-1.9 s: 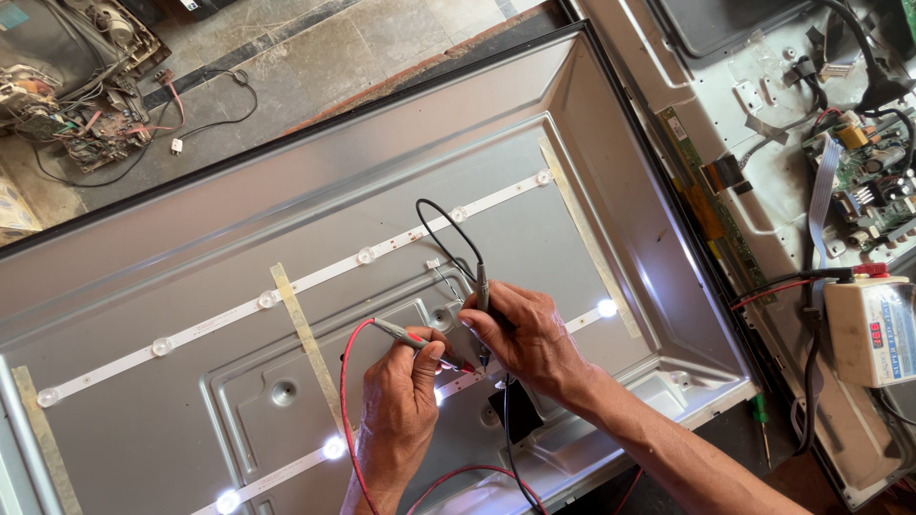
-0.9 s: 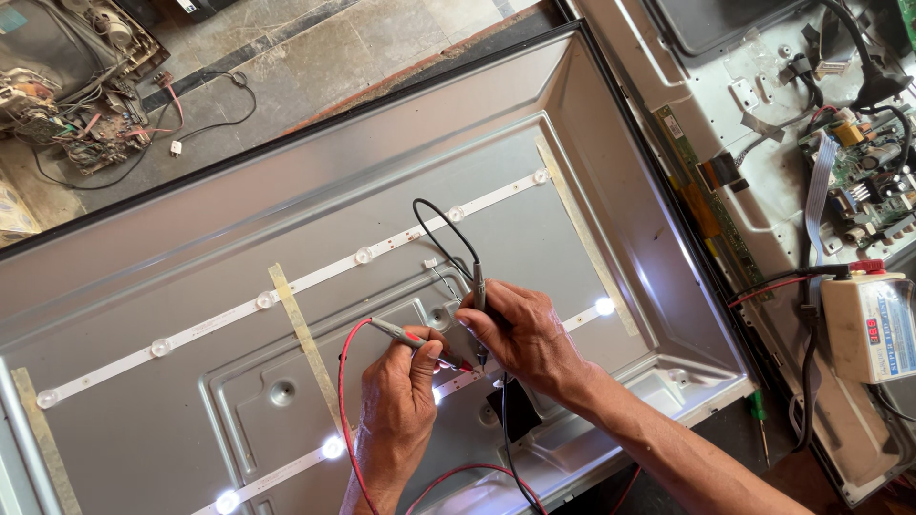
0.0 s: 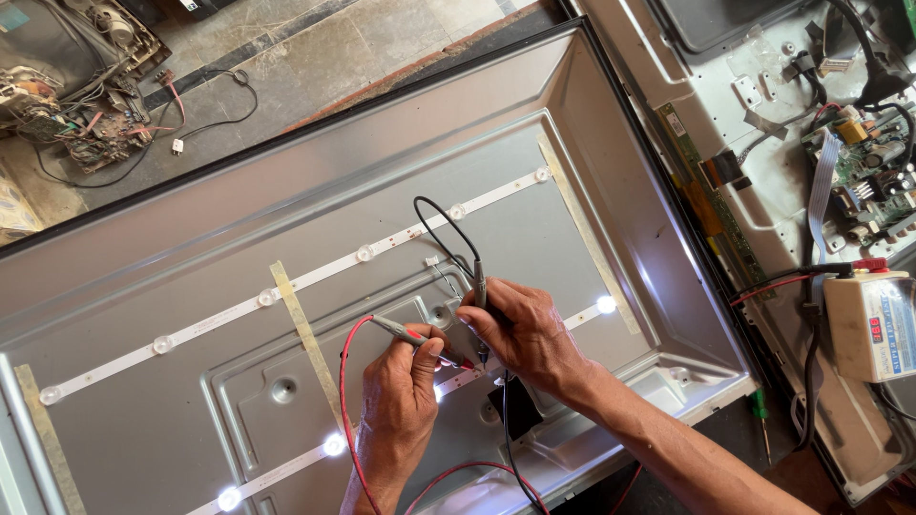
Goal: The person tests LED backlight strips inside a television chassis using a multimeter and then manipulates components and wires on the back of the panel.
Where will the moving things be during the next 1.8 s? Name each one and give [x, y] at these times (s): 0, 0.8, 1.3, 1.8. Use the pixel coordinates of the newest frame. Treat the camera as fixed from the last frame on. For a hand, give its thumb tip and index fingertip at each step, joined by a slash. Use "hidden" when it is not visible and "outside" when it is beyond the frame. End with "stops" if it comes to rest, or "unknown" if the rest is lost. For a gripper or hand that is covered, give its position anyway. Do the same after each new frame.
red test probe with lead: [417, 340] [415, 335] [414, 340] outside
grey test probe with black lead: [481, 298] [480, 301] [488, 302] outside
left hand: [436, 334]/[441, 341] [437, 334]/[442, 338] [435, 334]/[441, 336] outside
right hand: [457, 313]/[474, 311] [458, 314]/[472, 310] [471, 322]/[488, 321] outside

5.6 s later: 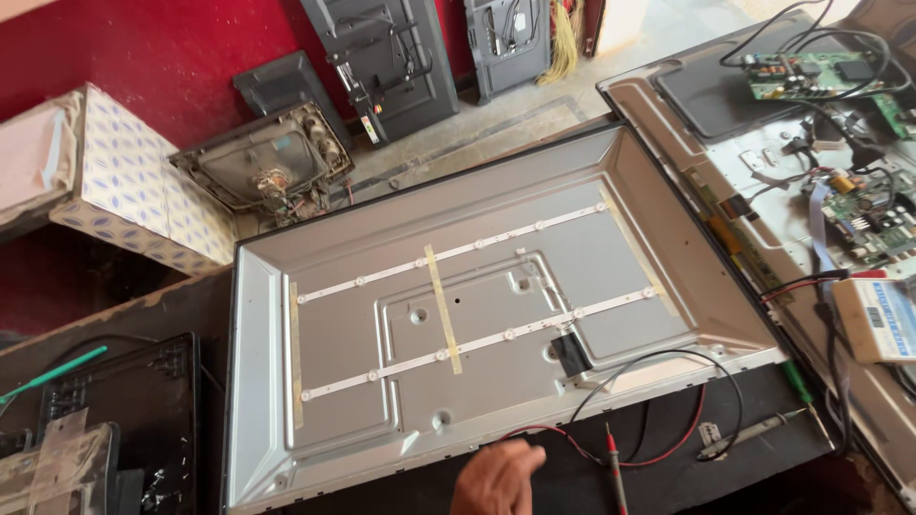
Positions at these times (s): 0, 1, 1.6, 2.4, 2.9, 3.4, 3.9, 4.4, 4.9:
thin backlight wire with white connectors: [545, 283] [485, 308] stops
left hand: [527, 468]/[537, 460] [471, 367]/[478, 354] [475, 365]/[477, 360] [484, 362]/[480, 359] stops
right hand: [804, 395]/[814, 369] [507, 367]/[492, 354] [513, 365]/[500, 355] [520, 365]/[498, 357] [523, 359]/[501, 356] [521, 366]/[497, 358] [517, 367]/[499, 359] [527, 368]/[500, 357] [527, 367]/[500, 357]

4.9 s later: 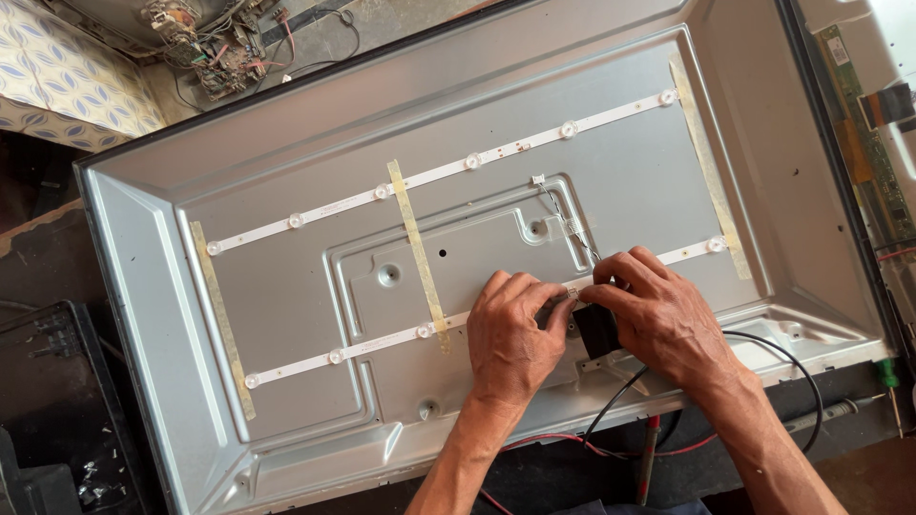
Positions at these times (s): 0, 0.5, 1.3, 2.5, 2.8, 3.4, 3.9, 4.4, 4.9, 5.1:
thin backlight wire with white connectors: [572, 226] [573, 226] [575, 226] [571, 226] [569, 230] [571, 229] [559, 222] [573, 250] [577, 237] [569, 240]
left hand: [573, 302]/[562, 294] [571, 301]/[560, 295] [572, 303]/[561, 292] [569, 298]/[560, 288] [565, 301]/[558, 292] [568, 305]/[557, 293] [560, 308]/[551, 296] [543, 245]/[529, 221] [527, 242]/[520, 212] [512, 248]/[516, 206]
right hand: [620, 311]/[587, 295] [598, 308]/[590, 292] [597, 300]/[596, 291] [584, 307]/[578, 282] [585, 307]/[580, 284] [584, 297]/[581, 272] [539, 217]/[551, 198] [555, 197]/[558, 192] [554, 185]/[558, 180] [534, 178]/[538, 170]

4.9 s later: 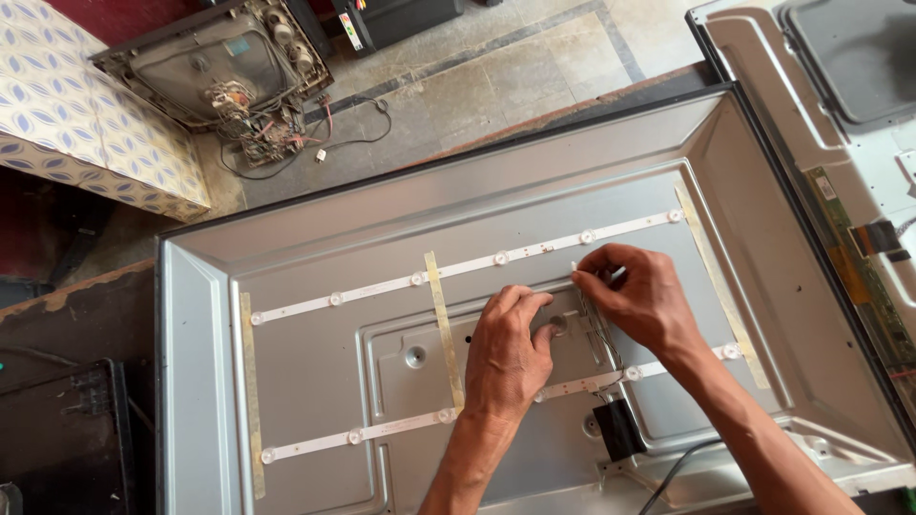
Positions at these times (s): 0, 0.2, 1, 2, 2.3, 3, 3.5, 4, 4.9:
left hand: [554, 328]/[549, 300] [538, 332]/[544, 294] [549, 258]/[543, 242] [549, 258]/[544, 251] stops
right hand: [579, 276]/[583, 271] [561, 268]/[565, 261] [564, 268]/[563, 261] [559, 264]/[564, 259] [558, 265]/[563, 259] [556, 263]/[566, 262] stops

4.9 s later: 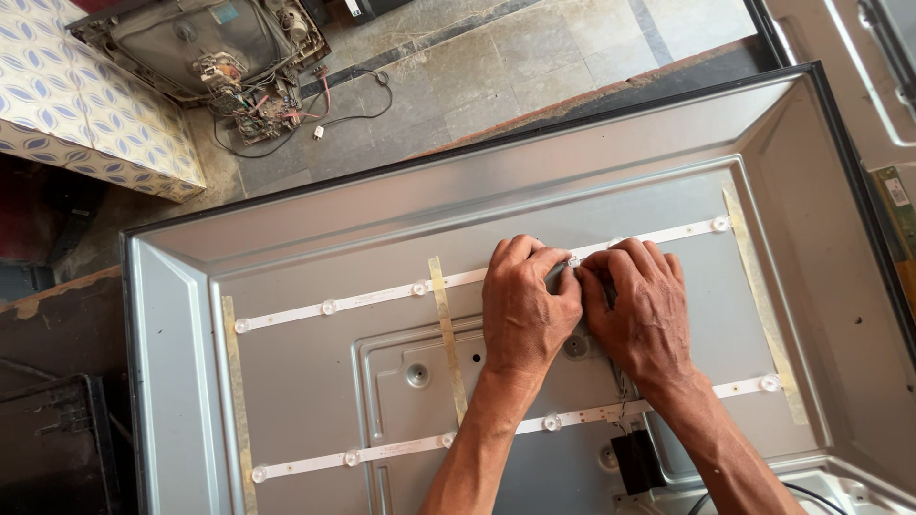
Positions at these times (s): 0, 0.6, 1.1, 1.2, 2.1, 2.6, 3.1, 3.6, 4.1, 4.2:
metal TV chassis with LED strips: [490, 355] [490, 355] [490, 355] [490, 355] [490, 355] [490, 355] [490, 355] [515, 324] [530, 393] [539, 427]
thin backlight wire with white connectors: [607, 342] [606, 344] [607, 344] [607, 344] [604, 345] [618, 334] [663, 356] stops
left hand: [568, 269]/[568, 258] [569, 271]/[567, 259] [569, 271]/[567, 261] [569, 270]/[567, 260] [569, 267]/[567, 262] [587, 332]/[579, 300] [598, 465]/[596, 442] outside/[544, 499] outside outside
right hand: [582, 273]/[593, 271] [587, 273]/[592, 270] [585, 276]/[593, 268] [584, 276]/[593, 270] [581, 271]/[592, 265] [594, 267]/[603, 264] [712, 476]/[709, 443] outside outside outside

